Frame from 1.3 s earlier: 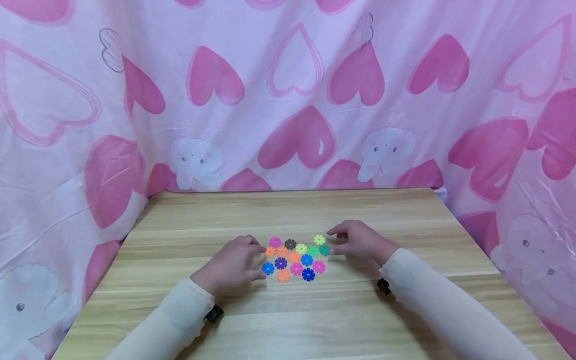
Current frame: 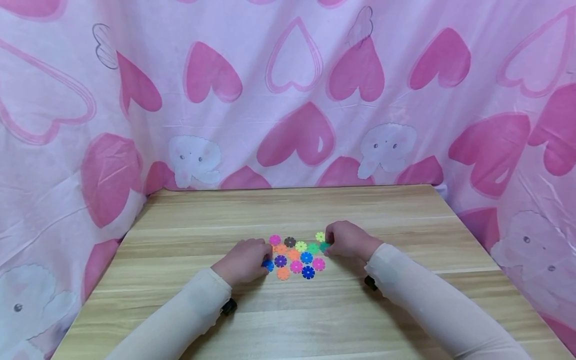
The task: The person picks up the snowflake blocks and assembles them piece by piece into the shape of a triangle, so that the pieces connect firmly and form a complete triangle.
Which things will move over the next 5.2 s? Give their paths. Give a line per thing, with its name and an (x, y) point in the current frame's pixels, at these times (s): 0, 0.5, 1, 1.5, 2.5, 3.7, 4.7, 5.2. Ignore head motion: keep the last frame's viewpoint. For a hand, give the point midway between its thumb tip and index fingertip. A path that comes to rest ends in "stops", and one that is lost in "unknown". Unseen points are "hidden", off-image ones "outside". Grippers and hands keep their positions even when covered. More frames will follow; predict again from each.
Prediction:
blue snowflake block: (267, 266) (267, 267) (269, 248) (274, 234) (281, 241) (284, 246) (276, 235) (275, 235)
dark green snowflake block: (324, 247) (326, 251) (314, 241) (306, 232) (298, 241) (297, 246) (289, 235) (288, 235)
left hand: (270, 270) (271, 273) (271, 251) (273, 238) (281, 243) (282, 254) (275, 236) (274, 236)
right hand: (327, 252) (329, 255) (314, 245) (306, 235) (298, 243) (294, 249) (318, 259) (319, 269)

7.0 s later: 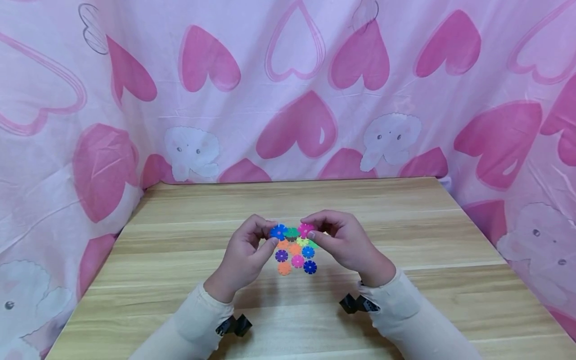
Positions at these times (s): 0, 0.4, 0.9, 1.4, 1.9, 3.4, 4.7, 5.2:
blue snowflake block: (279, 232) (278, 232) (267, 240) (262, 239) (261, 238) (262, 239) stops
dark green snowflake block: (292, 233) (291, 233) (279, 239) (274, 236) (273, 235) (274, 236) stops
pink snowflake block: (306, 230) (304, 230) (292, 237) (286, 232) (285, 232) (286, 234) stops
dark blue snowflake block: (310, 267) (310, 267) (310, 267) (310, 267) (310, 266) (303, 232) stops
right hand: (305, 231) (302, 231) (297, 233) (308, 261) (311, 271) (302, 234) (316, 222) (322, 241)

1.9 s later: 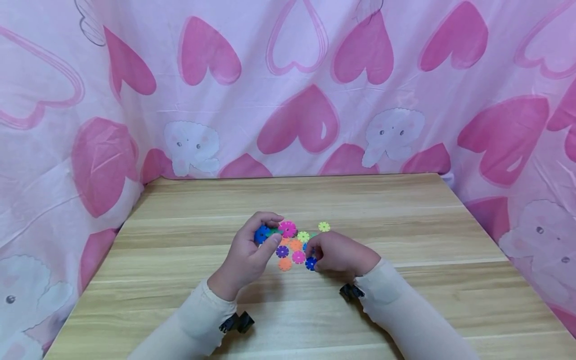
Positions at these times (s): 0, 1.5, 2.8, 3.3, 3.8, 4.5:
dark blue snowflake block: (311, 263) (305, 229) (303, 231) (304, 233) (305, 234) (300, 227)
yellow snowflake block: (324, 227) (324, 227) (324, 227) (324, 228) (330, 238) (322, 225)
right hand: (312, 268) (304, 230) (318, 219) (324, 238) (332, 244) (324, 227)

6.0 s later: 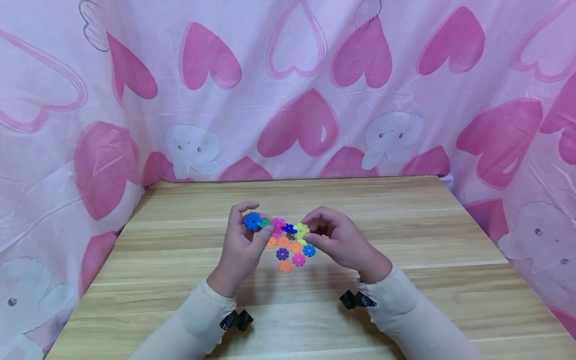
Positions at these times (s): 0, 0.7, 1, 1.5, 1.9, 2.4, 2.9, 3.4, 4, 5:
blue snowflake block: (254, 221) (261, 213) (266, 214) (270, 218) (269, 218) (273, 218) (281, 223) (286, 227) (288, 232) (280, 222)
dark green snowflake block: (265, 223) (268, 222) (270, 223) (273, 227) (273, 227) (275, 228) (281, 233) (285, 237) (288, 241) (280, 232)
pink snowflake block: (277, 227) (276, 232) (276, 234) (278, 239) (278, 240) (280, 240) (284, 245) (288, 248) (290, 251) (283, 243)
dark blue snowflake block: (289, 229) (280, 243) (278, 247) (277, 252) (277, 253) (279, 255) (280, 259) (282, 261) (285, 262) (279, 255)
yellow snowflake block: (301, 231) (286, 252) (282, 257) (281, 262) (280, 262) (281, 264) (280, 267) (282, 268) (284, 268) (278, 262)
light green snowflake block: (315, 241) (315, 241) (316, 242) (323, 250) (327, 250) (316, 230) (310, 227) (305, 228) (304, 232) (295, 222)
left hand: (265, 217) (269, 214) (273, 216) (276, 219) (276, 219) (277, 223) (285, 227) (290, 231) (292, 236) (285, 225)
right hand: (304, 231) (315, 238) (315, 246) (325, 256) (326, 257) (312, 230) (306, 227) (302, 231) (299, 233) (305, 226)

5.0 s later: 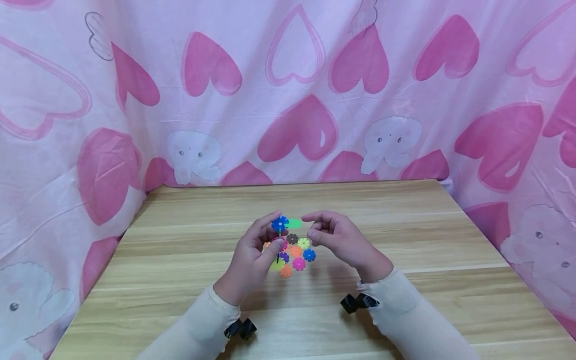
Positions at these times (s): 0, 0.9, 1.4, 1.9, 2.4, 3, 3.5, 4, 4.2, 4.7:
blue snowflake block: (280, 224) (280, 223) (279, 224) (278, 223) (280, 224) (281, 227) (281, 227) (268, 239) stops
yellow snowflake block: (277, 264) (276, 265) (275, 266) (275, 265) (275, 266) (276, 267) (275, 267) (270, 284) stops
light green snowflake block: (294, 224) (293, 223) (292, 224) (292, 223) (293, 224) (295, 227) (294, 227) (280, 239) stops
blue snowflake block: (310, 255) (312, 258) (319, 263) (307, 226) (307, 224) (307, 227) (306, 228) (292, 238) stops
right hand: (304, 229) (311, 265) (318, 267) (308, 227) (308, 224) (307, 227) (305, 226) (295, 235) (298, 230) (298, 263)

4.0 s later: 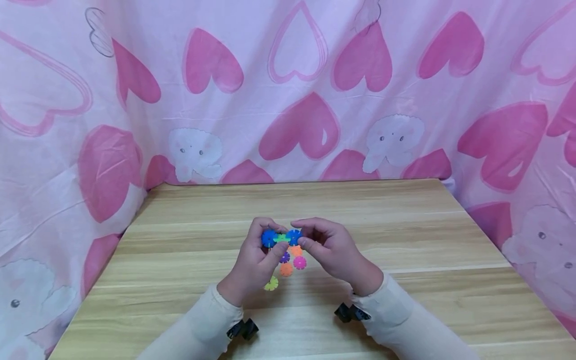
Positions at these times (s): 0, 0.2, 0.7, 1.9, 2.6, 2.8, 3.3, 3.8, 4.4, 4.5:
light green snowflake block: (282, 238) (279, 237) (278, 238) (277, 237) (276, 239) (279, 241) (270, 233) stops
blue snowflake block: (293, 237) (291, 236) (290, 236) (289, 235) (289, 238) (291, 239) (283, 231) stops
pink snowflake block: (300, 263) (300, 263) (300, 263) (301, 244) (303, 237) (304, 237) (295, 229) stops
orange snowflake block: (286, 270) (286, 270) (286, 270) (286, 270) (286, 270) (286, 270) (286, 270) (288, 268) (307, 270) (308, 272)
right hand: (296, 234) (299, 229) (299, 263) (300, 245) (300, 238) (300, 239) (297, 242) (296, 283) (308, 276) (310, 276)

